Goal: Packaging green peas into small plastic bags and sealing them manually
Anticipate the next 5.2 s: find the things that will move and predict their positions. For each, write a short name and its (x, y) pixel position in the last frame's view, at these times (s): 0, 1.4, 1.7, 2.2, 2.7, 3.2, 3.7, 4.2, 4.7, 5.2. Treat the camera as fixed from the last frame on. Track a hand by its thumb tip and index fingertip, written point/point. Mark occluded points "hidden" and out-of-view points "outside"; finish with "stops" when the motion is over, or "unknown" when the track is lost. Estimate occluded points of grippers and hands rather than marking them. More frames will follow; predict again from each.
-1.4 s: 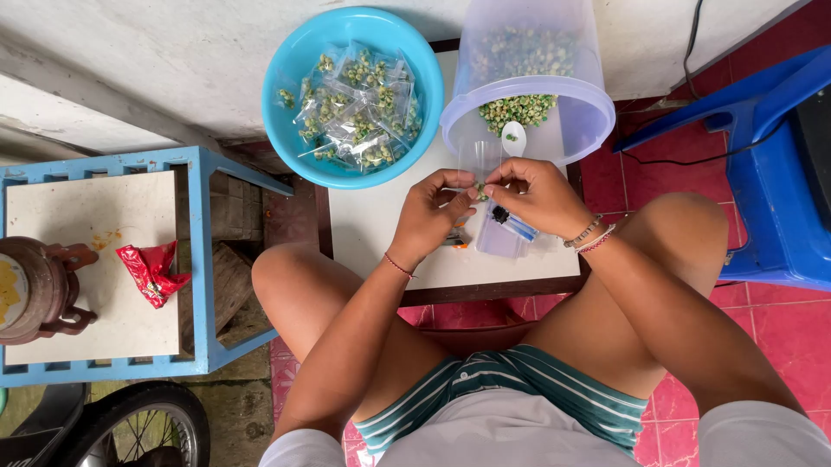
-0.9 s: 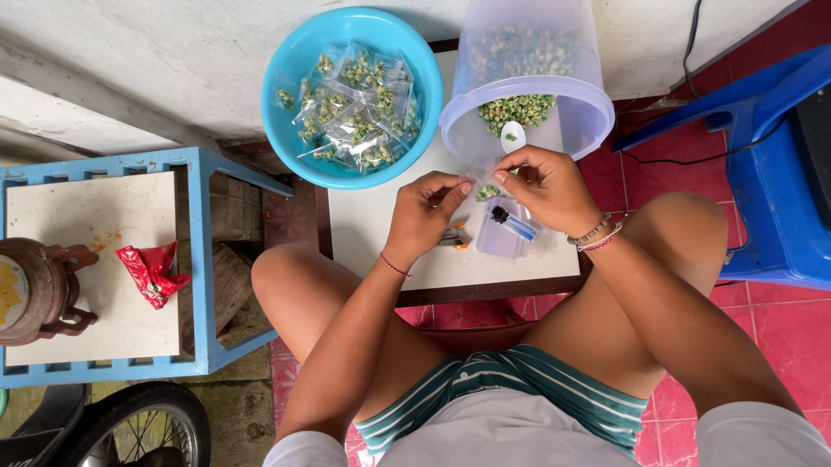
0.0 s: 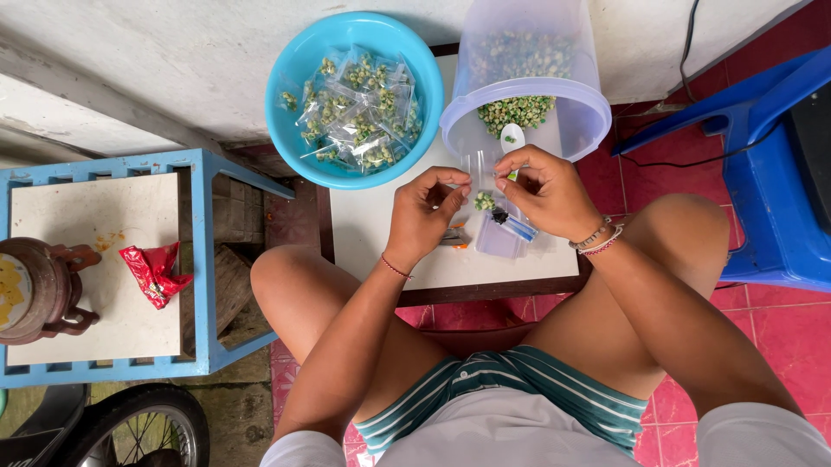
small clear plastic bag of peas: (482, 187) (480, 183) (482, 184) (480, 182) (478, 182) (477, 176) (476, 184) (479, 188) (468, 189) (433, 179)
left hand: (467, 191)/(466, 180) (464, 183)/(466, 174) (462, 184)/(456, 181) (462, 179)/(461, 171) (461, 186)/(462, 176) (456, 182)/(461, 175) (461, 186)/(462, 174) (464, 187)/(464, 173) (471, 192)/(469, 186) (444, 174)/(444, 174)
right hand: (502, 184)/(500, 169) (501, 174)/(500, 167) (502, 172)/(505, 164) (500, 173)/(500, 166) (501, 178)/(496, 167) (499, 172)/(495, 167) (503, 177)/(498, 171) (504, 178)/(499, 173) (492, 183)/(488, 177) (447, 254)/(451, 229)

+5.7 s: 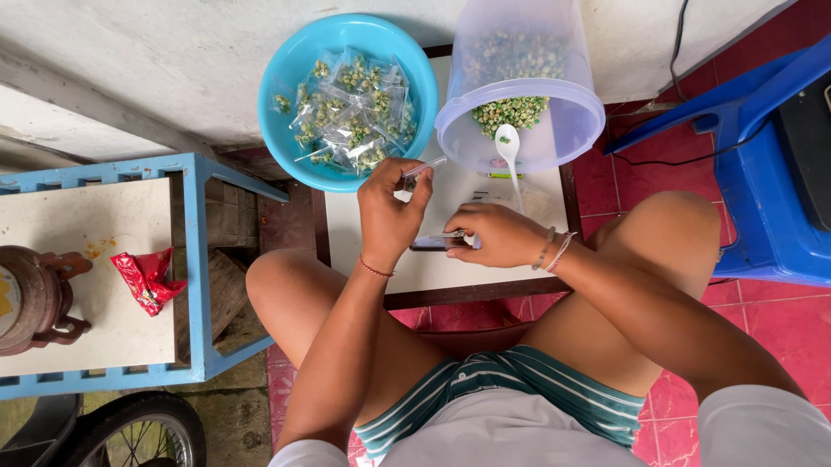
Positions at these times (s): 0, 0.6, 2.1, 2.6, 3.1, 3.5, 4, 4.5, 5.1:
small clear plastic bag of peas: (415, 176) (434, 190) (457, 206) (455, 230) (447, 239) (441, 238) stops
metal stapler with orange tip: (441, 241) (513, 159) (498, 192) (498, 221) (493, 227) (484, 231) (477, 235) stops
left hand: (427, 170)/(427, 170) (450, 187)/(448, 186) (467, 205)/(465, 204) (468, 234)/(465, 231) (460, 241)/(457, 237) (456, 245)/(456, 237) (449, 241)/(446, 241) stops
right hand: (451, 254)/(450, 234) (496, 200)/(491, 173) (470, 234)/(476, 196) (463, 256)/(474, 222) (463, 258)/(472, 225) (455, 256)/(467, 230) stops

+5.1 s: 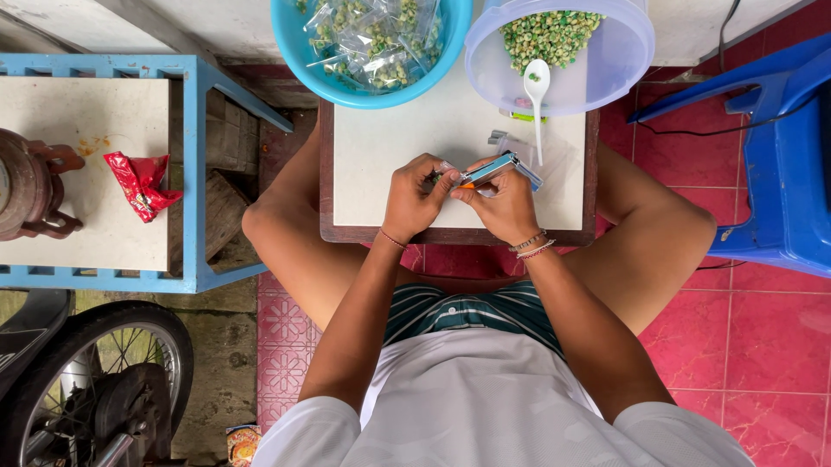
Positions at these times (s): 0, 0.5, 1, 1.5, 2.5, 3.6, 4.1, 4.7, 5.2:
small clear plastic bag of peas: (443, 171) (442, 173) (444, 173) (448, 177) (453, 176) (461, 176) stops
left hand: (457, 172)/(451, 177) (457, 173)/(452, 177) (457, 174)/(452, 179) (456, 174)/(455, 175) (452, 170)/(454, 175) (462, 179)/(470, 162) (461, 182)/(475, 164) stops

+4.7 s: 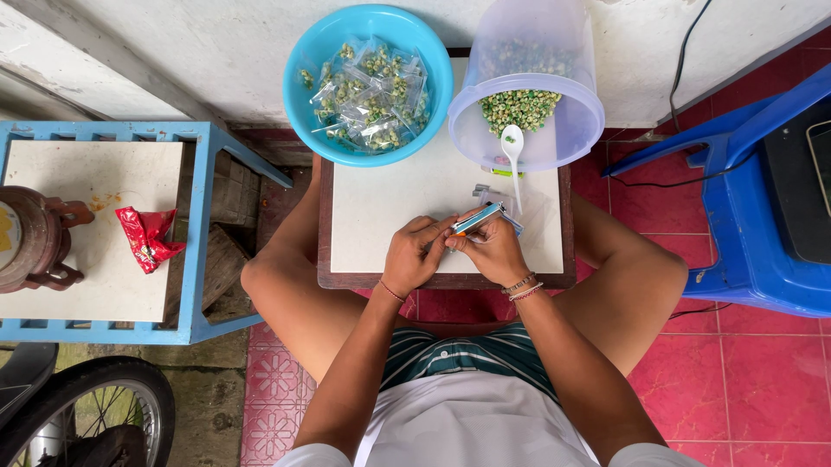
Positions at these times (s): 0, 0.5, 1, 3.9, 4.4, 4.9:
metal stapler with orange tip: (476, 218) (476, 218) (476, 209) (442, 213) stops
left hand: (447, 233)/(459, 220) (447, 233)/(460, 220) (431, 219)/(441, 209) (413, 218)/(400, 194) stops
right hand: (447, 241)/(459, 222) (445, 241)/(457, 224) (451, 231)/(462, 210) outside outside/(679, 402) outside/(676, 411)

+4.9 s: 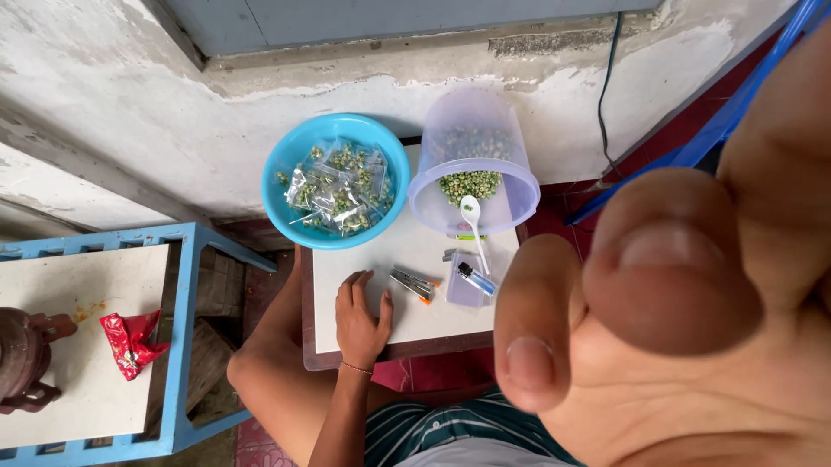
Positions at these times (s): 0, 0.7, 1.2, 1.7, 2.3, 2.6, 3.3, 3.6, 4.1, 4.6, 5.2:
small clear plastic bag: hidden hidden hidden hidden hidden hidden (464, 284) (467, 284) (463, 320) (451, 347) (452, 343)
left hand: (386, 292)/(372, 273) (385, 292)/(372, 272) (386, 293)/(372, 272) (384, 293)/(371, 273) (398, 310)/(394, 293) (452, 320)/(447, 308) (440, 332)/(443, 320) (443, 332)/(446, 319) (476, 344)/(459, 323) (455, 348)/(436, 335) (450, 344)/(443, 340)
right hand: outside/(652, 449) (736, 409)/(732, 345) unknown

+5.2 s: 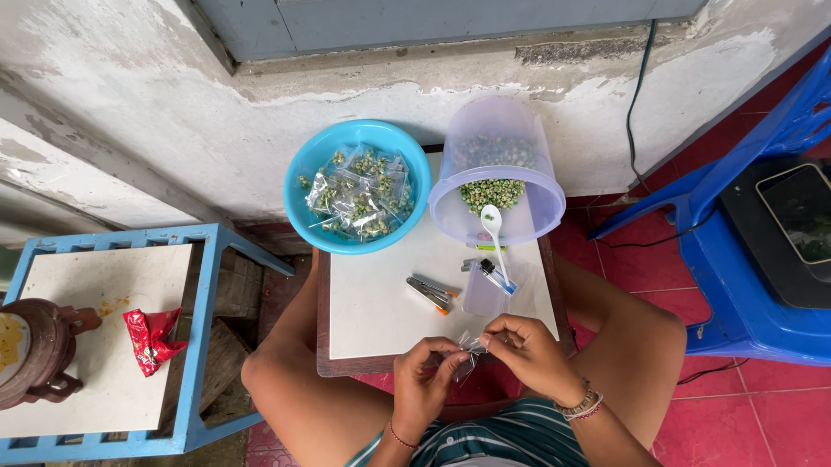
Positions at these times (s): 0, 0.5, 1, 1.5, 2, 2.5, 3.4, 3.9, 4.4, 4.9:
small clear plastic bag: (469, 354) (466, 345) (456, 351) (445, 343) (445, 332) (449, 308) (451, 308) (438, 304) (409, 303) (409, 302)
white plastic spoon: (495, 237) (495, 237) (495, 237) (494, 230) (503, 238) (503, 284) (483, 295) (518, 263) (514, 233) (509, 231)
left hand: (466, 355)/(459, 351) (458, 349)/(456, 347) (451, 349)/(454, 342) (437, 343)/(440, 336) (435, 329)/(439, 322) (442, 308)/(444, 301) (446, 309)/(448, 302) (431, 308)/(433, 303) (401, 300)/(403, 296) (404, 301)/(403, 299)
right hand: (481, 339)/(481, 346) (484, 335)/(478, 330) (486, 327)/(483, 329) (498, 257)/(508, 249) (519, 258)/(518, 250) (527, 308)/(520, 298) (511, 319)/(504, 307) (537, 284)/(535, 274) (526, 250)/(528, 244) (522, 247)/(523, 240)

